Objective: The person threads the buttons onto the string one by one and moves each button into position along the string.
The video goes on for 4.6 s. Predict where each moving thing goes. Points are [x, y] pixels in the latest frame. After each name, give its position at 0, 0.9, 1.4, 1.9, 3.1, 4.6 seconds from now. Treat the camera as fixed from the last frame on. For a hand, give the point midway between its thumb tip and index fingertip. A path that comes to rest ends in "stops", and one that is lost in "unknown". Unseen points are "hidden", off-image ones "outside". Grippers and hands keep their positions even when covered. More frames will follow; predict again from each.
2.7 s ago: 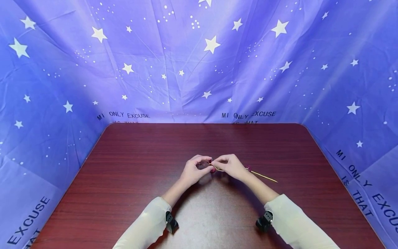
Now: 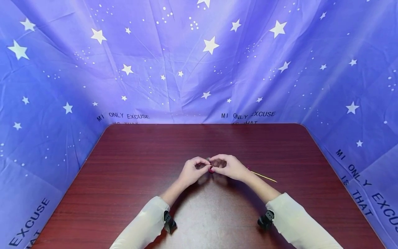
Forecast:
yellow string: [254, 173] [261, 175] [214, 166] [215, 166] [221, 167] [226, 167]
dark magenta button: [211, 164] [214, 164] [218, 164] [220, 164] [228, 165] [234, 165]
right hand: [213, 166] [217, 167] [221, 167] [223, 167] [232, 167] [238, 168]

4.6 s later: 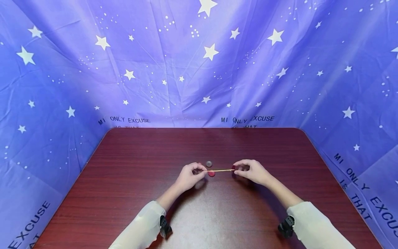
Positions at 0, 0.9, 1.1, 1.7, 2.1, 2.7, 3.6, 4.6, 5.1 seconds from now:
right hand: [238, 171] [242, 170] [242, 170] [244, 171] stops

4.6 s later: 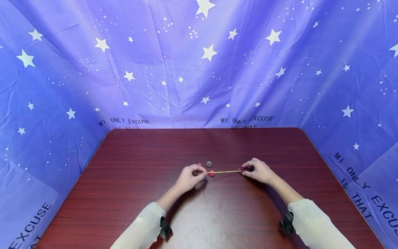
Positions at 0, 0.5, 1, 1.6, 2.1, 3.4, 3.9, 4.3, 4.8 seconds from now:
yellow string: [230, 172] [230, 172] [230, 171] [230, 172] [223, 173] [252, 175] [252, 175] [255, 177] [257, 178]
right hand: [247, 172] [246, 171] [242, 167] [231, 165] [222, 168] [213, 174] [215, 174] [218, 173] [219, 172]

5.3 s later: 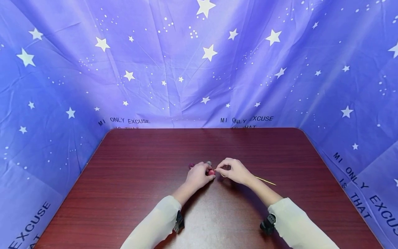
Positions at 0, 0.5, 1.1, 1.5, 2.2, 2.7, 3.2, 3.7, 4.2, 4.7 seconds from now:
bright red button: [211, 173] [211, 173] [211, 172] [210, 167] [209, 165] [210, 165] [212, 165] stops
left hand: [216, 174] [216, 175] [216, 175] [214, 170] [213, 167] [213, 166] stops

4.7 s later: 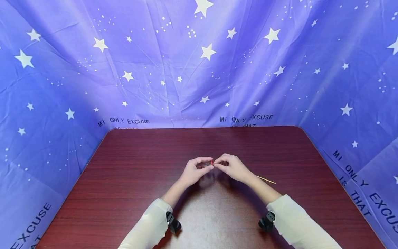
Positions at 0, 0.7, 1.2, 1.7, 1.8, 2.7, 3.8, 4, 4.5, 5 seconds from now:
yellow string: [259, 176] [262, 178] [258, 176] [258, 176] [259, 177] [260, 177] [263, 178] [264, 179] [268, 180] [215, 166]

